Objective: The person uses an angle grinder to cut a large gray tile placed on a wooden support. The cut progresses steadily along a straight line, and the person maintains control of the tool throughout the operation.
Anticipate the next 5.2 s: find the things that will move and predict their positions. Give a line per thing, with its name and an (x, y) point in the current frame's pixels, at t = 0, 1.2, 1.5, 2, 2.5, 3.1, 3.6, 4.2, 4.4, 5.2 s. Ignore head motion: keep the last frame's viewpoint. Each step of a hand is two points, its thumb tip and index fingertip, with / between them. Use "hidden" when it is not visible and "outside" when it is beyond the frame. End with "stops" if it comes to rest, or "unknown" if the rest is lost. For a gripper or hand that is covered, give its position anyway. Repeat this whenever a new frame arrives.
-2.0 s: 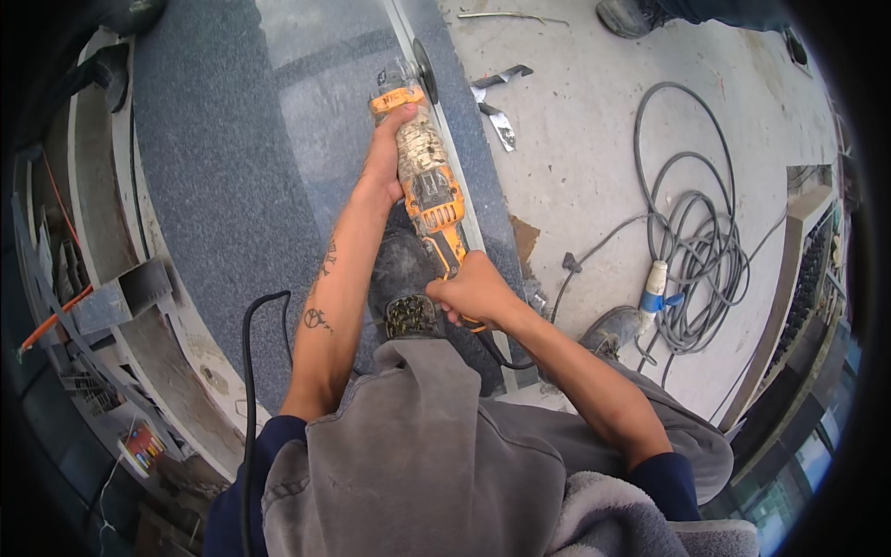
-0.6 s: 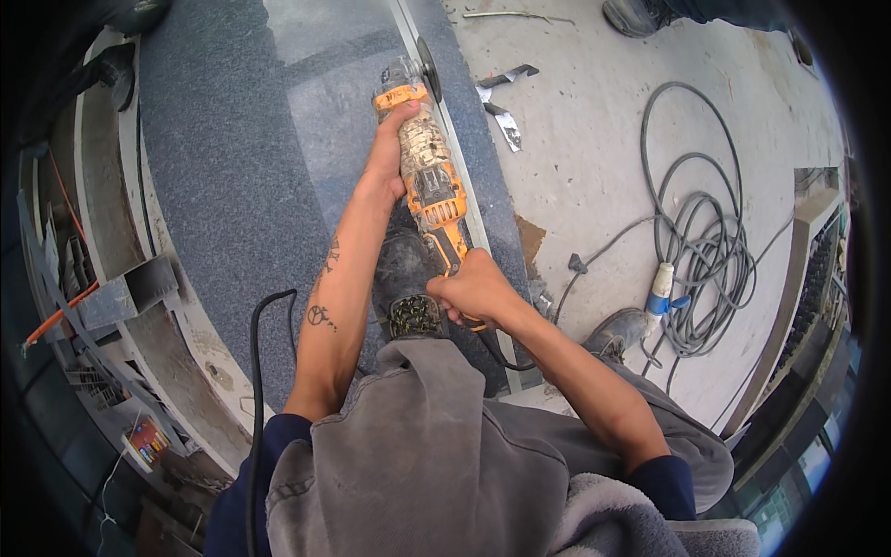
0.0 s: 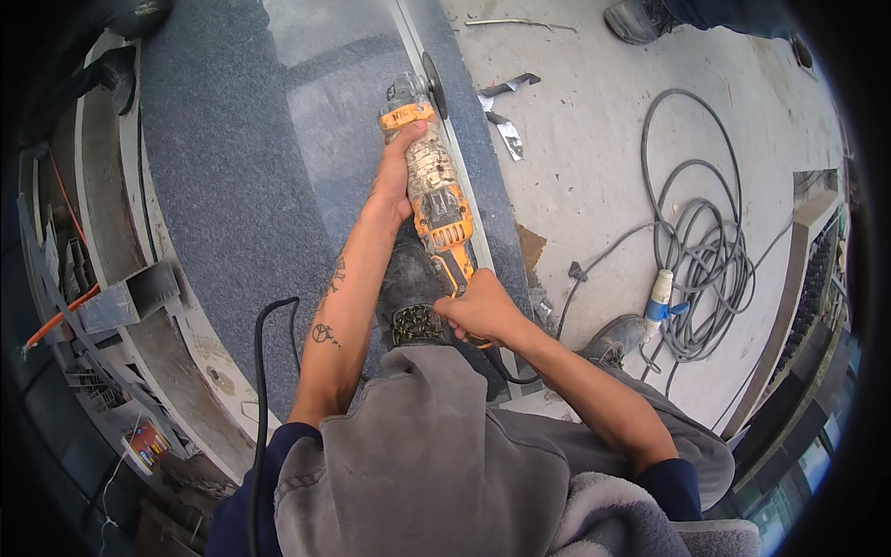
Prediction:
orange angle grinder: (437, 195) (445, 245) (438, 199) (437, 199) (438, 202) (439, 206) (438, 211) (415, 123) (526, 211) (439, 230)
left hand: (421, 123)/(438, 136) (430, 167)/(443, 172) (423, 131)/(439, 144) (423, 131)/(440, 145) (425, 135)/(442, 148) (425, 136)/(441, 150) (424, 143)/(441, 156) (373, 24)/(402, 35) outside (380, 148)/(406, 139)
right hand: (440, 308)/(455, 319) (449, 339)/(461, 347) (442, 312)/(457, 325) (441, 313)/(456, 325) (443, 315)/(458, 328) (444, 318)/(459, 329) (444, 324)/(460, 335) (449, 260)/(470, 256) (496, 206)/(505, 197) (486, 335)/(499, 335)

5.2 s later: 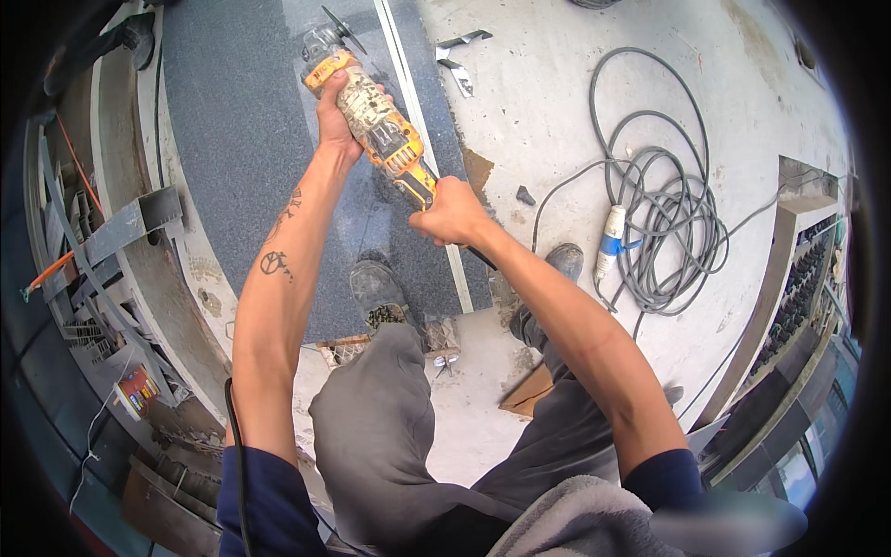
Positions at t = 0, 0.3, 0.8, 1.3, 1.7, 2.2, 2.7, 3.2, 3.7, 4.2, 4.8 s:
orange angle grinder: (381, 130) (386, 148) (399, 156) (399, 142) (400, 141) (399, 140) (392, 116) (394, 121) (396, 137) (399, 147) (401, 154)
left hand: (340, 71)/(365, 70) (363, 91)/(383, 98) (386, 104)/(403, 104) (386, 90)/(404, 93) (387, 89)/(406, 92) (388, 88)/(406, 94) (386, 64)/(403, 74) (386, 69)/(403, 78) (389, 84)/(406, 90) (392, 94)/(407, 100) (391, 100)/(408, 106)
right hand: (419, 217)/(432, 221) (402, 237)/(413, 241) (405, 237)/(415, 240) (399, 223)/(410, 228) (400, 222)/(411, 225) (400, 221)/(411, 224) (392, 204)/(399, 207) (393, 209)/(400, 213) (397, 225)/(405, 230) (400, 233)/(408, 239) (402, 240)/(410, 247)

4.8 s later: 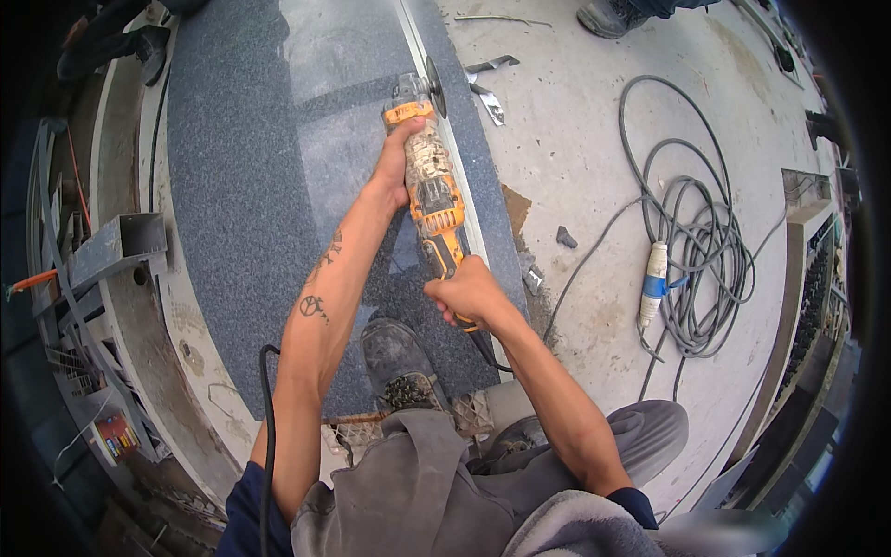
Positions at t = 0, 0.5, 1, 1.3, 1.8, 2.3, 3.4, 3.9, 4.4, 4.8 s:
orange angle grinder: (432, 182) (435, 193) (437, 201) (439, 209) (437, 205) (428, 170) (427, 159) (426, 155) (427, 156) (433, 185)
left hand: (421, 119)/(436, 132) (423, 126)/(439, 139) (425, 134)/(440, 147) (427, 140)/(443, 150) (425, 135)/(442, 148) (419, 108)/(433, 122) (417, 101)/(433, 119) (418, 98)/(433, 115) (419, 99)/(434, 116) (422, 120)/(438, 133)
right hand: (432, 290)/(442, 300) (435, 299)/(445, 309) (437, 308)/(449, 318) (439, 313)/(451, 325) (439, 311)/(449, 320) (429, 283)/(439, 287) (427, 273)/(437, 278) (428, 269)/(436, 272) (429, 269)/(437, 273) (432, 295)/(442, 299)

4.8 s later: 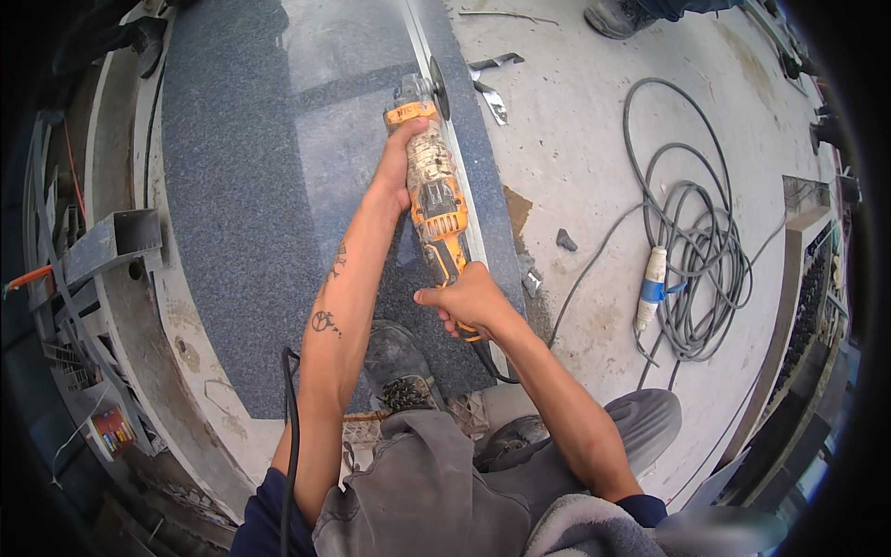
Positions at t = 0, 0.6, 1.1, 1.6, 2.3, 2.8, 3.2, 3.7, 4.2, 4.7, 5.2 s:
orange angle grinder: (434, 187) (434, 186) (439, 201) (436, 180) (437, 198) (439, 207) (434, 173) (435, 177) (435, 182) (442, 216) (445, 231)
left hand: (424, 118)/(440, 131) (424, 117)/(439, 131) (428, 129)/(442, 141) (426, 115)/(440, 127) (427, 129)/(444, 144) (430, 137)/(445, 149) (427, 111)/(440, 125) (427, 115)/(442, 130) (428, 120)/(441, 135) (432, 146)/(446, 158) (435, 160)/(449, 171)
right hand: (431, 298)/(442, 303) (431, 298)/(443, 301) (435, 313)/(447, 318) (434, 298)/(444, 300) (435, 313)/(445, 316) (438, 322)/(448, 326) (434, 292)/(444, 293) (435, 296)/(445, 299) (434, 301)/(444, 303) (439, 329)/(449, 335) (441, 340)/(451, 347)

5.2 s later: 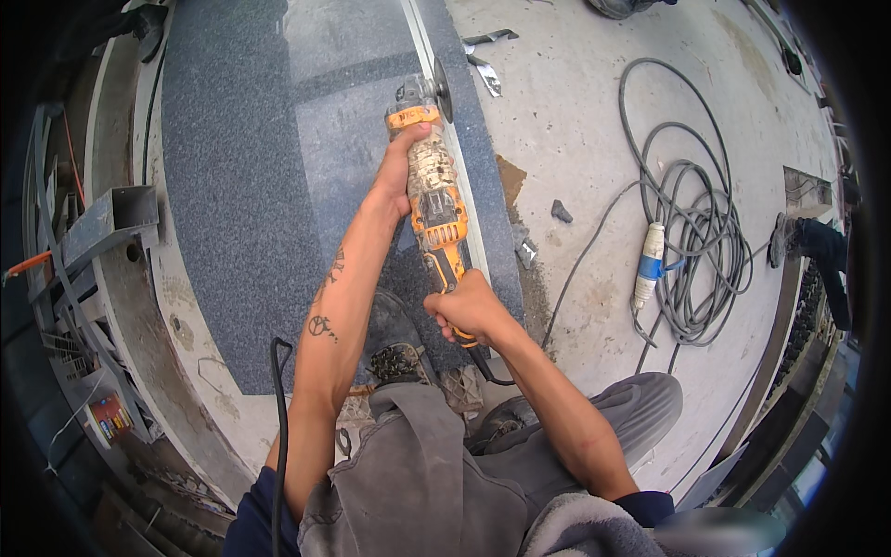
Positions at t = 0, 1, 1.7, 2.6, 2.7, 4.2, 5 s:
orange angle grinder: (436, 195) (439, 213) (445, 231) (436, 196) (435, 187) (435, 185) (435, 177)
left hand: (426, 125)/(441, 140) (431, 140)/(445, 154) (434, 156)/(449, 167) (426, 122)/(441, 134) (426, 118)/(441, 130) (425, 116)/(442, 132) (426, 109)/(441, 124)
right hand: (431, 307)/(441, 314) (436, 320)/(446, 329) (439, 336)/(451, 346) (435, 306)/(445, 312) (434, 301)/(444, 306) (434, 299)/(445, 305) (431, 292)/(443, 296)

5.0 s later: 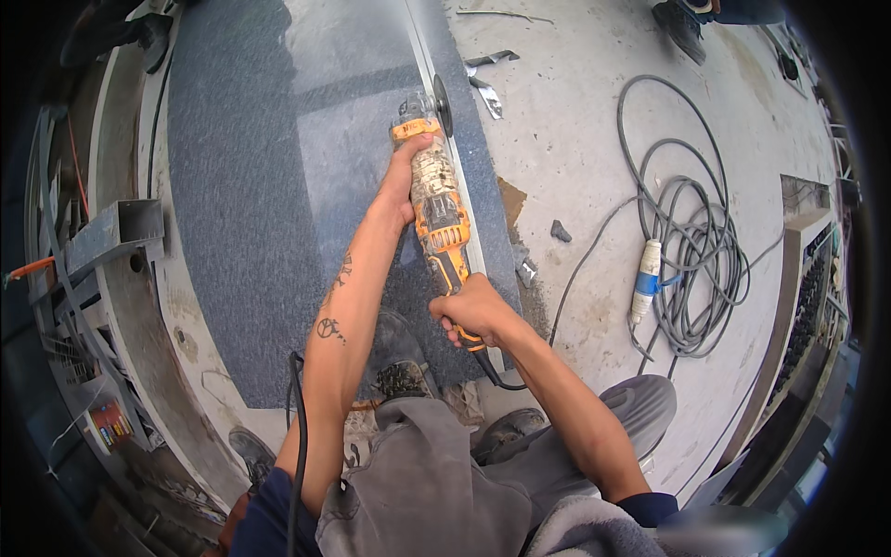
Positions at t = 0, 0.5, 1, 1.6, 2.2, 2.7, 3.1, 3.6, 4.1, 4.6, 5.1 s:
orange angle grinder: (439, 201) (437, 195) (437, 194) (440, 214) (444, 230) (443, 225) (440, 203) (440, 202) (441, 209) (443, 219) (444, 221)
left hand: (430, 134)/(444, 147) (429, 132)/(443, 144) (429, 132)/(442, 146) (432, 148)/(447, 160) (434, 160)/(448, 169) (433, 156)/(447, 168) (431, 139)/(444, 154) (432, 138)/(444, 152) (434, 143)/(446, 156) (435, 152)/(448, 163) (435, 153)/(448, 166)
right hand: (435, 312)/(447, 316) (435, 306)/(444, 310) (435, 307)/(445, 311) (438, 328)/(448, 331) (443, 340)/(453, 344) (441, 336)/(451, 339) (438, 315)/(447, 318) (437, 315)/(447, 318) (437, 322)/(447, 326) (438, 327)/(449, 332) (439, 332)/(449, 335)

